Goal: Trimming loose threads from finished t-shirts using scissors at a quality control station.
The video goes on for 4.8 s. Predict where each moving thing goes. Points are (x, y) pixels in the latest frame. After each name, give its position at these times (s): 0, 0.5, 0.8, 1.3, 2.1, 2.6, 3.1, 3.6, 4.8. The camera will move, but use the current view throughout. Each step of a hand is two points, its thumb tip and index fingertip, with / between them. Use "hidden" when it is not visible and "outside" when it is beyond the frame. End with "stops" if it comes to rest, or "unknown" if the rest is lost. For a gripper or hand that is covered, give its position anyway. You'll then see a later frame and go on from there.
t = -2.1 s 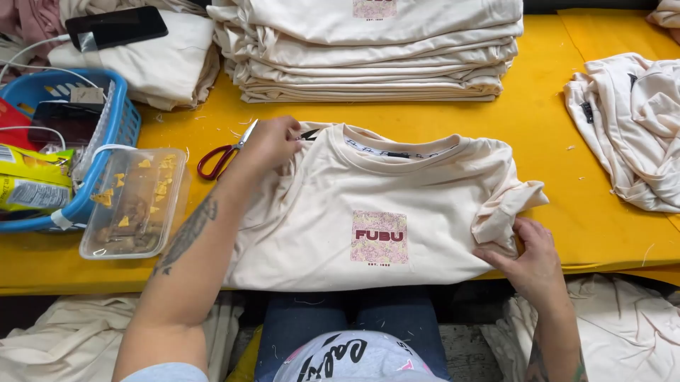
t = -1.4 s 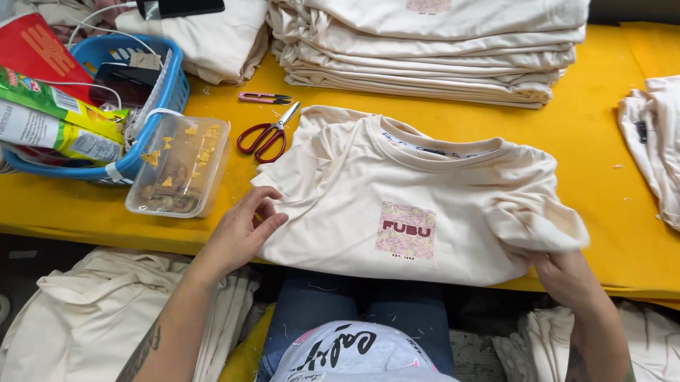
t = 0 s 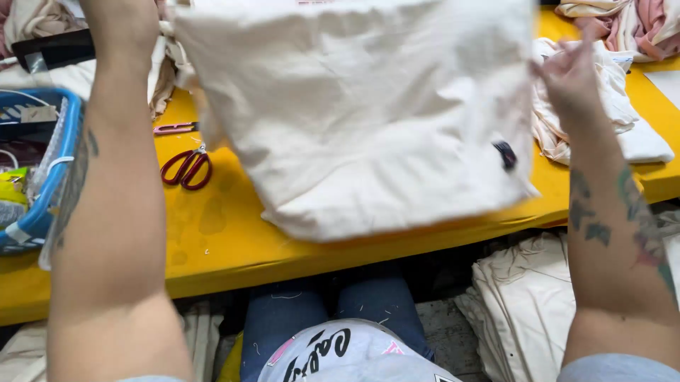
cream FUBU t-shirt: (367, 111) (361, 115) (360, 122) (363, 118) (356, 118) (360, 123) (354, 127) (356, 118) (361, 126)
left hand: (159, 54)/(157, 34) (283, 205)/(287, 180) (278, 195)/(284, 176) (270, 197)/(285, 180) (303, 218)/(301, 197) (338, 246)/(348, 231) (335, 302)/(340, 285) (316, 217)/(313, 197) (322, 307)/(340, 282)
right hand: (532, 64)/(567, 27) (491, 158)/(500, 136) (494, 140)/(491, 133) (371, 176)/(372, 175) (414, 293)/(413, 297) (423, 298)/(419, 276) (452, 145)/(460, 136) (473, 200)/(471, 201) (495, 152)/(501, 142)

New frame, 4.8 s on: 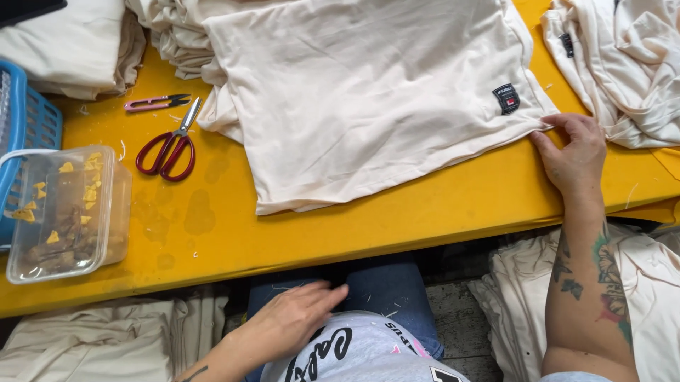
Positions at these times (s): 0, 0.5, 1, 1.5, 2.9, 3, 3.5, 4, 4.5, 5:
cream FUBU t-shirt: (372, 101) (374, 105) (370, 94) (369, 82) (365, 73) (373, 68) (373, 69) (371, 69) (368, 110) (366, 106)
left hand: (326, 315)/(346, 287) (268, 219)/(263, 203) (208, 141)/(222, 144) (156, 162)/(181, 146) (156, 171)/(185, 156) (158, 170)/(188, 154) (161, 169)/(187, 154) (159, 169)/(189, 154) (206, 200)/(217, 175) (200, 205)/(205, 176)
right hand: (537, 130)/(547, 117) (554, 121)/(542, 113) (544, 106)/(545, 106) (584, 85)/(593, 76) (604, 86)/(570, 88) (605, 86)/(572, 87) (620, 86)/(576, 83) (607, 86)/(575, 93) (561, 125)/(568, 146) (582, 131)/(578, 135)

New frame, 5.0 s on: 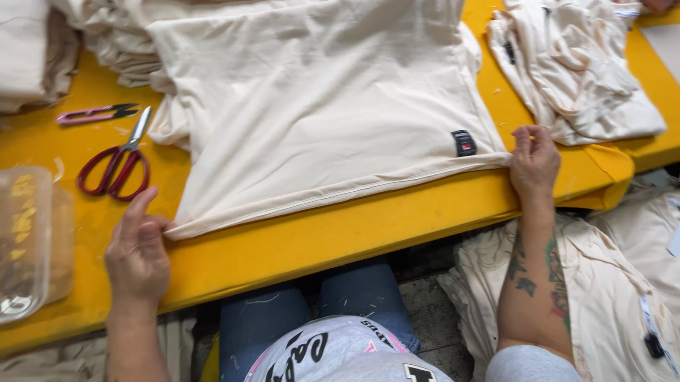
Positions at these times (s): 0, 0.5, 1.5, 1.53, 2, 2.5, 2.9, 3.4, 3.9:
cream FUBU t-shirt: (324, 111) (326, 112) (325, 114) (324, 115) (320, 105) (315, 216) (307, 198) (285, 211) (297, 199)
left hand: (149, 224)/(153, 191) (162, 227)/(183, 244) (163, 244)/(195, 237) (164, 245)/(195, 237) (7, 109)/(79, 126) (15, 305)/(11, 264) (343, 327)/(335, 292) (378, 329)/(374, 339) (211, 300)/(205, 283)
right hand: (521, 129)/(518, 133) (526, 130)/(517, 134) (426, 274)/(428, 270) (432, 249)/(435, 246) (465, 171)/(464, 170) (518, 355)/(501, 347) (366, 292)/(363, 273) (455, 88)/(439, 96) (371, 63)/(394, 30)

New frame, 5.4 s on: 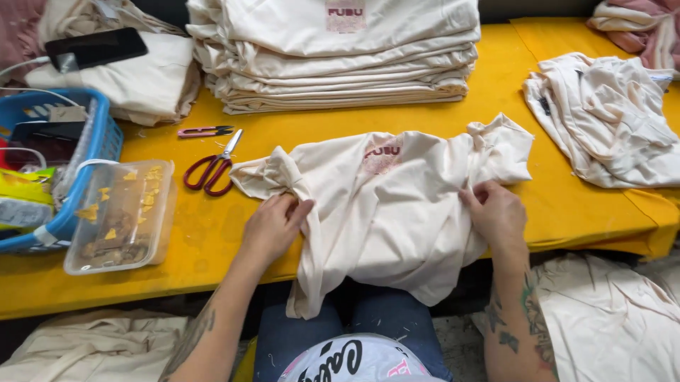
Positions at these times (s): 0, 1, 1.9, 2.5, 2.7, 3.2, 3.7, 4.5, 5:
cream FUBU t-shirt: (382, 207) (412, 91) (371, 204) (361, 201) (357, 202) (361, 200) (360, 204) (382, 204) (382, 203)
left hand: (308, 208)/(294, 213) outside (363, 228)/(358, 203) (392, 219)/(396, 207) (433, 230)/(437, 219) (451, 241)/(447, 222) (413, 231)/(420, 214) (289, 224)/(295, 211) (315, 189)/(304, 196)

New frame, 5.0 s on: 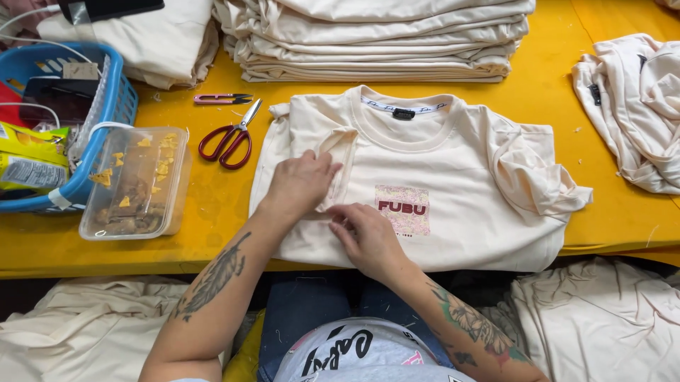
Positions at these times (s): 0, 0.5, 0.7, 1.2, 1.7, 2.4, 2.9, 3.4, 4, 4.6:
red-handled scissors: (232, 138) (232, 138) (232, 138) (232, 138) (232, 138) (239, 134) (258, 165) (258, 179) stops
left hand: (339, 164)/(326, 170) (303, 191)/(296, 202) (250, 175)/(251, 190) (214, 178)/(250, 174) (217, 189)/(255, 181) (236, 146)/(222, 138) (249, 186)/(249, 162) (243, 198)/(253, 162) stops
right hand: (331, 222)/(329, 209) (342, 150)/(343, 148) (361, 134)/(353, 134) (374, 142)/(377, 132) (351, 167)/(347, 163) (336, 172)/(340, 155) (313, 169)/(320, 152) (306, 168)/(312, 157) stops

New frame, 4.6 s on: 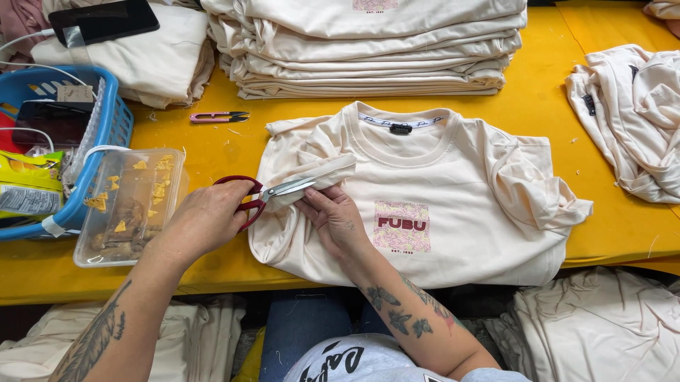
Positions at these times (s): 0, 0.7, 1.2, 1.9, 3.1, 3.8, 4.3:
left hand: (239, 214)/(251, 185) (246, 212)/(255, 179) (251, 213)/(259, 180) (246, 214)/(254, 184) (252, 214)/(258, 184) (253, 220)/(256, 185) (256, 219)/(256, 186)
right hand: (304, 188)/(308, 180) (314, 184)/(318, 171) (309, 187)/(312, 174) (309, 185)/(311, 171) (310, 184)/(314, 168) (314, 179)/(316, 164) (303, 184)/(305, 166)

